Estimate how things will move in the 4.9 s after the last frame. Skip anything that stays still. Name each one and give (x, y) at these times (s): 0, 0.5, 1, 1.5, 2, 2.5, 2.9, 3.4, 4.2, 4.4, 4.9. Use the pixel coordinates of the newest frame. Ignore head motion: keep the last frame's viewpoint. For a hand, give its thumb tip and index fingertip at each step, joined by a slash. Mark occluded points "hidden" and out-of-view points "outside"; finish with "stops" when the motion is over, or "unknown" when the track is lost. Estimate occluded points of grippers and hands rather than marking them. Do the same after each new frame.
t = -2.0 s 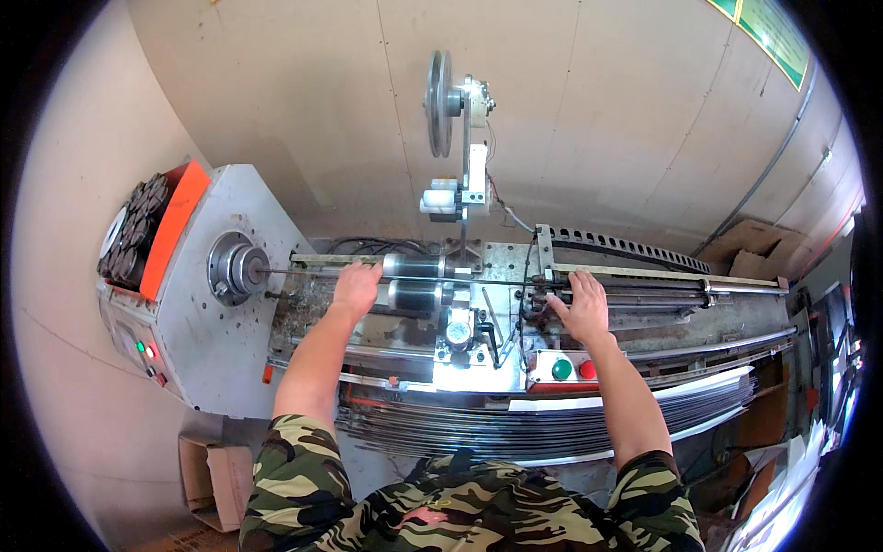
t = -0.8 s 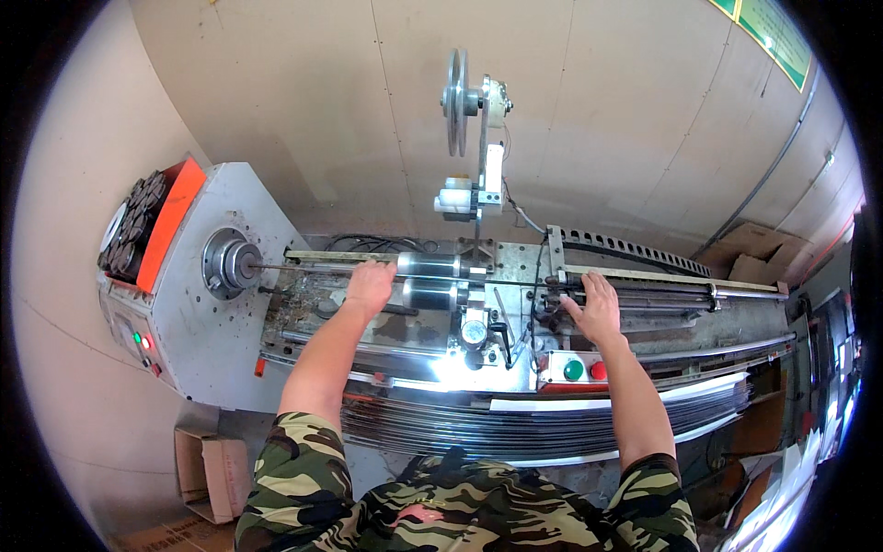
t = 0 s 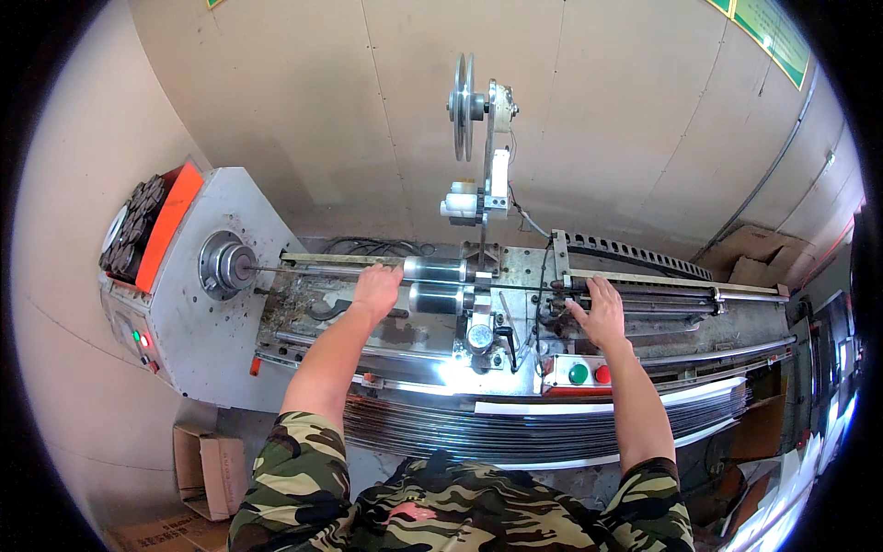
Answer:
thin dark rod: (490, 286) (474, 285) (462, 286) (455, 287) (440, 286) (433, 287) (420, 285) (409, 285) (402, 286) (401, 286) (392, 284)
left hand: (392, 282)/(395, 275) (388, 284)/(391, 276) (385, 285)/(387, 280) (384, 285)/(387, 280) (393, 287)/(399, 275) (406, 288)/(411, 273) (395, 289)/(403, 273) (331, 282)/(343, 271) (333, 281)/(342, 274) (345, 283)/(355, 275) (373, 284)/(384, 277)

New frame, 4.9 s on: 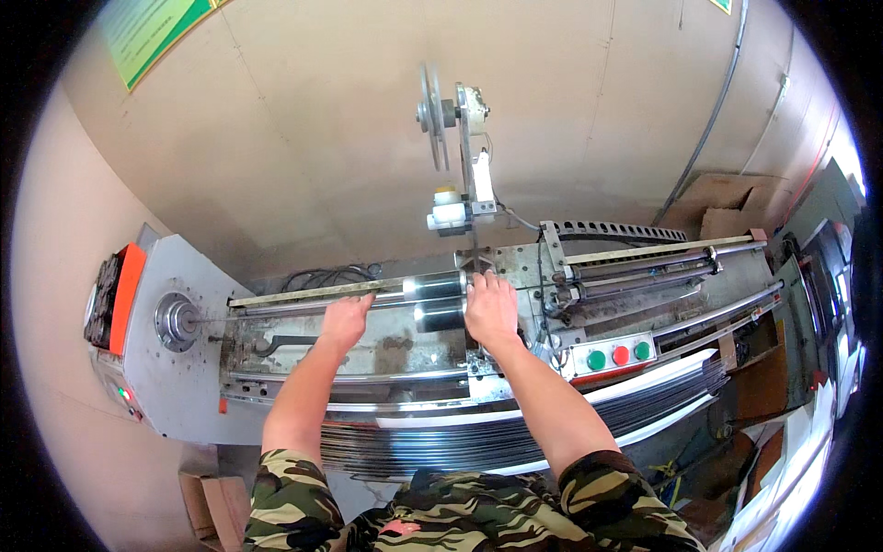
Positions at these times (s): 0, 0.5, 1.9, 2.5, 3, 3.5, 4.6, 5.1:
thin dark rod: (379, 306) (371, 307) (356, 309) (346, 313) (351, 311) (345, 313) (338, 313) (333, 313)
left hand: (360, 310)/(369, 300) (387, 309)/(395, 299) (397, 310)/(403, 302) (400, 310)/(404, 303) (400, 312)/(404, 305) (403, 311)/(408, 302) (408, 310)/(412, 305) (411, 310)/(415, 305)

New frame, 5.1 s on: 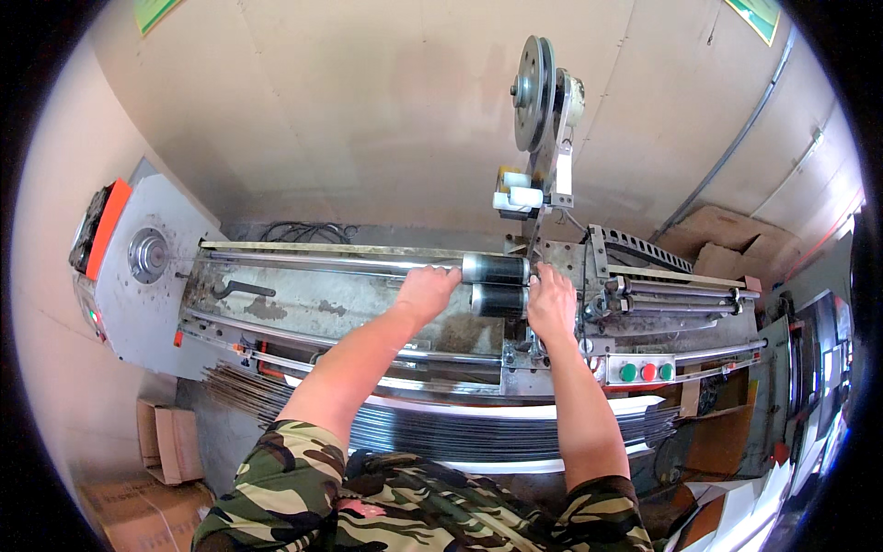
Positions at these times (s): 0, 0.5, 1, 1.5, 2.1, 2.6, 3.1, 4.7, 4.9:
thin dark rod: (352, 272) (343, 273) (336, 270) (322, 271) (286, 267) (273, 265) (321, 263) (347, 408) hidden
left hand: (444, 286)/(449, 281) (446, 285)/(451, 280) (451, 285)/(455, 280) (419, 284)/(426, 279) (294, 271)/(304, 265) (228, 260)/(236, 256) (200, 254)/(207, 251) (248, 393)/(251, 380) (278, 413)/(285, 401)
right hand: (533, 281)/(540, 267) (537, 281)/(544, 265) (543, 281)/(549, 265) (581, 295)/(594, 279) (467, 398)/(483, 385) (384, 425)/(400, 419) (359, 429)/(373, 424) (339, 402)/(348, 401) (352, 434)/(361, 429)

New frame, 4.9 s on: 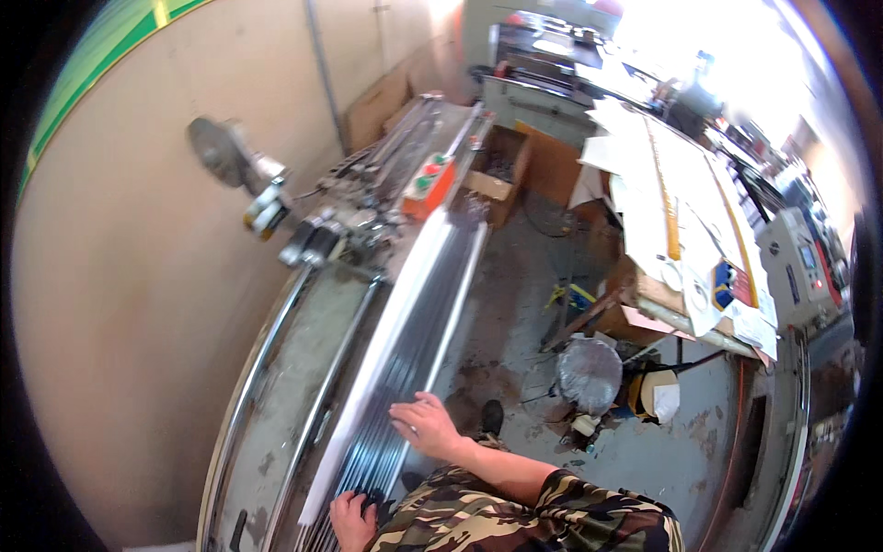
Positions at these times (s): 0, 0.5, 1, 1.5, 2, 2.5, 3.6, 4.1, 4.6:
bunch of thin dark rods: hidden hidden hidden (654, 130) (654, 130) (663, 120) (468, 88) (448, 240) (401, 370)
left hand: (373, 506)/(362, 495) (482, 353)/(479, 347) (509, 270)/(506, 264) (499, 236)/(496, 230) (523, 169)/(518, 169) (542, 172)/(537, 174) (438, 110)/(426, 87) (439, 326)/(409, 311) (340, 464)/(330, 460)
right hand: (398, 423)/(394, 412) (519, 313)/(512, 307) (549, 208)/(547, 206) (646, 158)/(650, 152) (682, 172)/(685, 159) (677, 146)/(680, 150) unknown

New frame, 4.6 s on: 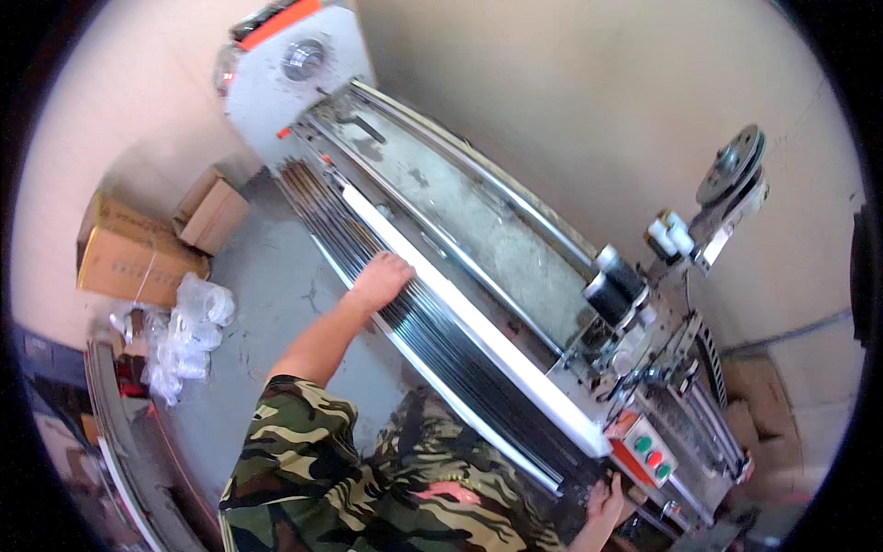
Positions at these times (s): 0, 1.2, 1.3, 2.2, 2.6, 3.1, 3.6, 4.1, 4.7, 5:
thin dark rod: hidden (463, 414) (486, 434) (654, 410) (682, 402) (700, 394) (721, 351) (703, 389) (698, 375) (696, 386)
left hand: (406, 283)/(413, 276) (389, 326)/(385, 321) (403, 341)/(399, 333) (536, 270)/(551, 241) (642, 283)/(633, 287) (634, 292)/(628, 308) (635, 308)/(636, 292) (633, 292)/(627, 282) (619, 294)/(615, 289) (614, 288)/(618, 284)
right hand: (617, 481)/(611, 476) (593, 511)/(598, 529) (615, 518)/(625, 540) (572, 343)/(579, 353) (584, 328)/(593, 341) (592, 328)/(603, 342) (622, 313)/(627, 321) (659, 345)/(659, 355) (654, 331)/(657, 336) (646, 328)/(648, 331)

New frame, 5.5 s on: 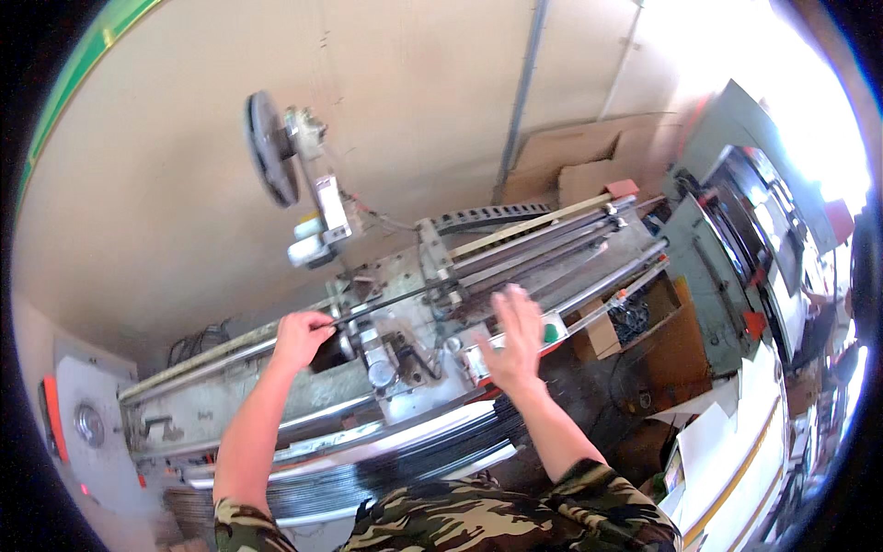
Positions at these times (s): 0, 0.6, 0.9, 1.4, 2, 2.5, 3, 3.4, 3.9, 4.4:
thin dark rod: (469, 276) (473, 275) (465, 277) (408, 303) (230, 372) (143, 397) (126, 400) (125, 396) (120, 401) (127, 397)
left hand: (332, 332)/(329, 322) (338, 329)/(334, 314) (337, 331)/(330, 315) (317, 379)/(299, 341) (176, 403)/(169, 388) (125, 411)/(120, 400) (110, 412)/(105, 402) (111, 415)/(102, 402) (110, 422)/(95, 400) (104, 404)/(104, 393)
right hand: (476, 335)/(498, 294) (428, 292)/(431, 270) (402, 304)/(411, 299) (375, 321)/(380, 311) (242, 446)/(222, 417) (179, 509)/(159, 485) (157, 501)/(142, 474) (153, 416)/(136, 379) (150, 425)/(129, 387) (149, 424)/(130, 386)

